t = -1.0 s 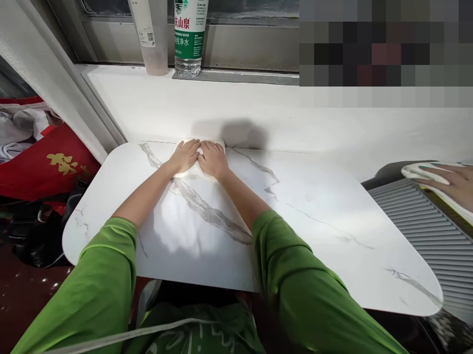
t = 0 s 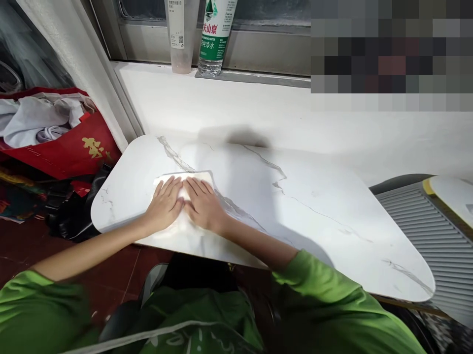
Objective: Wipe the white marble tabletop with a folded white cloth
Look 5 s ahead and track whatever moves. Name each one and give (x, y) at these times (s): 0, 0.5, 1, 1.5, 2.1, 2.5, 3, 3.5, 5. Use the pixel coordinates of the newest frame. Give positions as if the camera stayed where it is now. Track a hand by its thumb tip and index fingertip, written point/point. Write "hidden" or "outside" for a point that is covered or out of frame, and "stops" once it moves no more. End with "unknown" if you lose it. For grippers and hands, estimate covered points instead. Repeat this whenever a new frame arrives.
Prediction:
folded white cloth: (182, 204) (188, 152) (155, 188) (130, 198) (164, 149) (166, 169) (186, 203) (204, 158) (239, 164)
left hand: (181, 197)/(184, 183) (186, 146)/(190, 139) (152, 183)/(160, 170) (125, 192)/(134, 177) (160, 143)/(166, 136) (163, 167)/(167, 156) (183, 201)/(188, 187) (201, 153)/(204, 144) (238, 161)/(241, 152)
right hand: (185, 201)/(183, 182) (190, 147)/(190, 140) (153, 186)/(160, 169) (126, 196)/(132, 176) (163, 144)/(167, 136) (166, 168)/(168, 155) (187, 202)/(187, 184) (208, 152)/(204, 144) (245, 163)/(239, 152)

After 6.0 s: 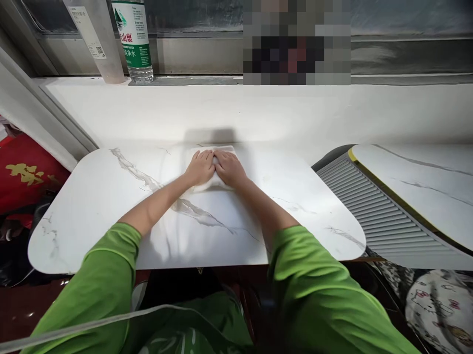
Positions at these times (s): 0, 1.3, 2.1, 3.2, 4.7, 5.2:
folded white cloth: (214, 167) (232, 167) (289, 229) (263, 157) (219, 159) (215, 188)
left hand: (213, 164)/(214, 154) (233, 162)/(232, 152) (294, 229)/(284, 206) (263, 151)/(262, 142) (217, 153)/(219, 147) (215, 183)/(216, 170)
right hand: (217, 163)/(211, 155) (236, 162)/(230, 152) (295, 227)/(282, 201) (267, 150)/(260, 140) (222, 152)/(216, 145) (219, 183)/(215, 168)

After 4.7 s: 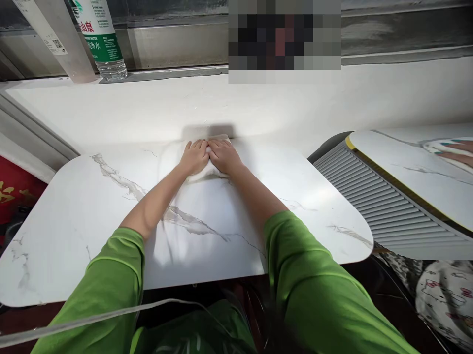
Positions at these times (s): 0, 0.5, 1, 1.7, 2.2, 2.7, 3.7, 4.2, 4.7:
folded white cloth: (208, 158) (205, 191) (190, 238) (175, 159) (170, 188) (150, 245) (147, 185) (109, 250) (124, 175)
left hand: (206, 152)/(208, 145) (204, 185)/(205, 171) (189, 236)/(194, 214) (172, 156)/(176, 149) (168, 186)/(172, 172) (147, 245)/(153, 221) (143, 186)/(148, 172) (105, 248)/(114, 225) (118, 163)/(125, 156)
right hand: (211, 151)/(205, 144) (208, 185)/(204, 169) (193, 235)/(188, 209) (176, 155)/(174, 146) (172, 184)/(171, 168) (149, 244)/(146, 216) (148, 182)/(147, 169) (106, 246)/(110, 219) (122, 170)/(124, 158)

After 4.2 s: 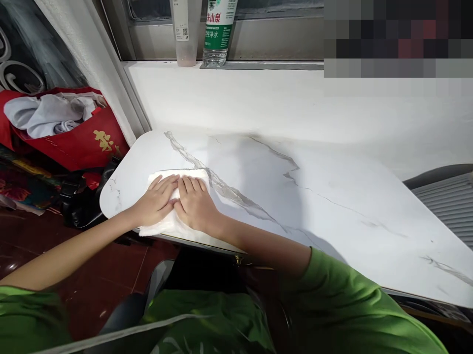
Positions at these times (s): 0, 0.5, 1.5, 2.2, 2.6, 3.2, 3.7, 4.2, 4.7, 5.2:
folded white cloth: (176, 204) (187, 149) (132, 194) (160, 144) (158, 148) (143, 201) (174, 155) (186, 147) (201, 193) (209, 181)
left hand: (175, 200)/(182, 185) (188, 137)/(192, 133) (132, 185)/(139, 174) (160, 136)/(166, 134) (159, 140)/(164, 135) (142, 192)/(149, 180) (173, 143)/(179, 142) (186, 136)/(191, 135) (199, 187)/(205, 177) (209, 177)/(213, 166)
right hand: (175, 199)/(178, 180) (188, 144)/(190, 135) (128, 194)/(138, 173) (157, 140)/(164, 132) (156, 144)/(162, 134) (141, 200)/(148, 180) (175, 149)/(175, 144) (187, 140)/(187, 137) (202, 195)/(201, 180) (210, 182)/(208, 169)

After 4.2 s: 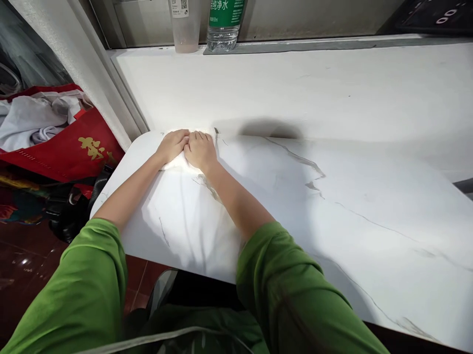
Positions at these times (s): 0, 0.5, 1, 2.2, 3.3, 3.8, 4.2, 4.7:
folded white cloth: (188, 150) (207, 209) (216, 194) (265, 234) (263, 156) (285, 222) (278, 167) (280, 159)
left hand: (187, 138)/(193, 136) (204, 204)/(210, 190) (215, 190)/(220, 175) (268, 227)/(271, 207) (262, 145)/(269, 144) (285, 212)/(289, 194) (279, 160)/(284, 156) (279, 149)/(285, 146)
right hand: (188, 143)/(188, 139) (207, 213)/(206, 193) (217, 196)/(214, 179) (266, 234)/(258, 208) (268, 149)/(260, 144) (292, 223)/(280, 202) (283, 165)/(273, 158) (283, 153)/(276, 148)

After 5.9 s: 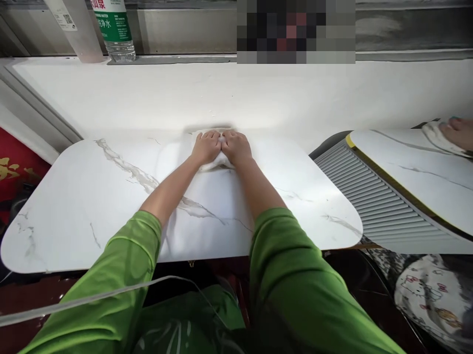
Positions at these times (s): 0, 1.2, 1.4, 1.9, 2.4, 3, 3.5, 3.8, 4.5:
folded white cloth: (221, 149) (245, 172) (235, 154) (238, 165) (307, 217) (275, 155) (268, 144) (269, 168) (256, 194)
left hand: (217, 140)/(221, 136) (246, 164)/(246, 152) (236, 146)/(237, 138) (239, 158)/(239, 148) (313, 211)/(306, 191) (280, 148)/(279, 139) (271, 135)/(273, 128) (273, 160)/(272, 149) (260, 188)/(261, 172)
right hand: (223, 142)/(219, 139) (249, 164)/(241, 155) (240, 147)/(233, 141) (244, 159)/(238, 149) (318, 210)/(301, 190) (284, 149)/(274, 137) (276, 137)/(268, 127) (276, 161)/(268, 148) (263, 188)/(254, 170)

